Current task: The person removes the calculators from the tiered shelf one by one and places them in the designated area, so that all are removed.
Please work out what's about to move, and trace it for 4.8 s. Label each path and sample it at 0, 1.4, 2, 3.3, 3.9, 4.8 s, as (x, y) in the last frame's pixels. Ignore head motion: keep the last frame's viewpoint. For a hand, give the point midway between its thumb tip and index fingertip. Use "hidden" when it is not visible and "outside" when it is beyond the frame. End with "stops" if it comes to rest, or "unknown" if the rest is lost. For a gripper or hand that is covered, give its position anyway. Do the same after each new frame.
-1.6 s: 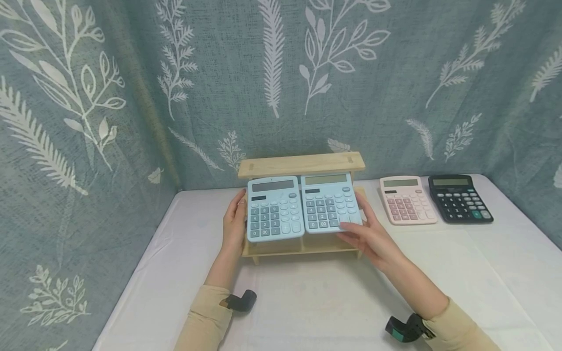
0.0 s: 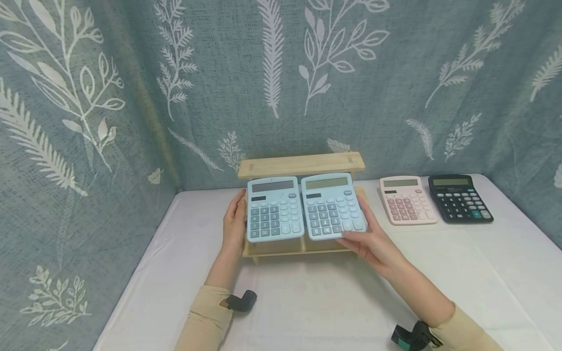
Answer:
light blue calculator: (333, 207) (344, 221) (366, 221) (415, 222) (424, 230) (427, 238)
right hand: (338, 213) (352, 227) (375, 228) (423, 228) (429, 236) (434, 245)

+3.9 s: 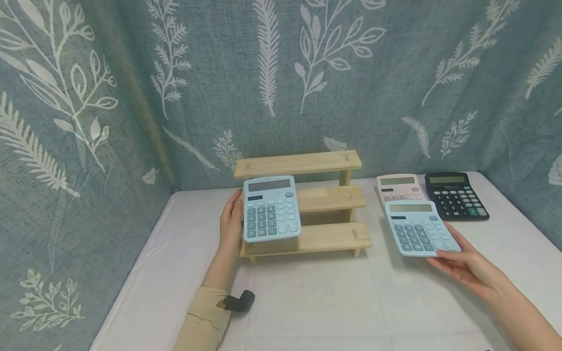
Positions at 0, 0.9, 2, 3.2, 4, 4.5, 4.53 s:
light blue calculator: (421, 228) (424, 236) (426, 240) stops
right hand: (426, 234) (431, 243) (433, 250) (436, 254) (432, 252) (397, 241) (395, 240)

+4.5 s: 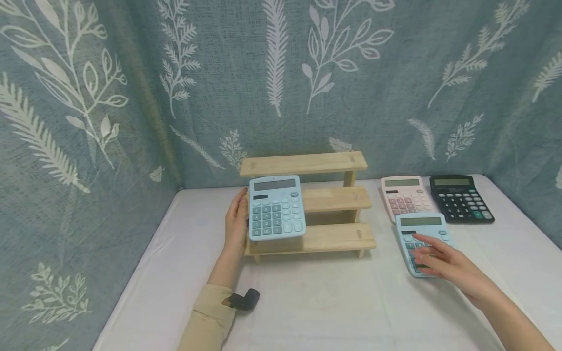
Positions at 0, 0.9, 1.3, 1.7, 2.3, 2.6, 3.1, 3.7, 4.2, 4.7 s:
right hand: (400, 241) (348, 226) (329, 222) (315, 220) (297, 215) (291, 215) (284, 213) (282, 213) stops

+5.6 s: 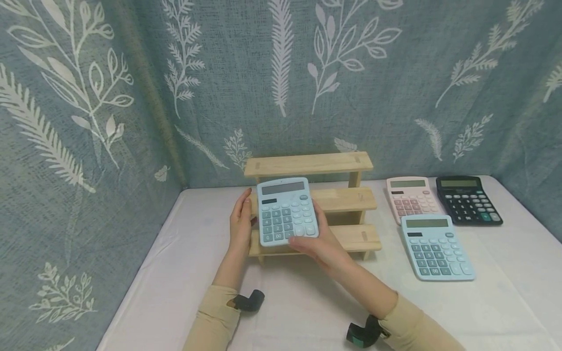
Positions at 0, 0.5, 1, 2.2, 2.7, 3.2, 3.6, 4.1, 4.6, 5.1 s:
light blue calculator: (287, 212) (295, 215) (305, 218) (333, 223) (349, 225) (366, 227) (380, 227) (402, 225) (429, 224) (454, 226)
right hand: (290, 217) (299, 220) (309, 224) (336, 229) (353, 232) (371, 235) (384, 235) (405, 233) (431, 233) (457, 233)

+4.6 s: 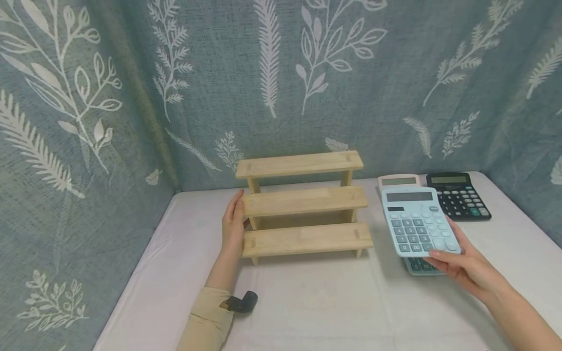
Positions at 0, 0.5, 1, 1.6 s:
light blue calculator: (419, 221) (443, 222) (461, 225) (480, 227)
right hand: (421, 230) (447, 229) (465, 233) (484, 234)

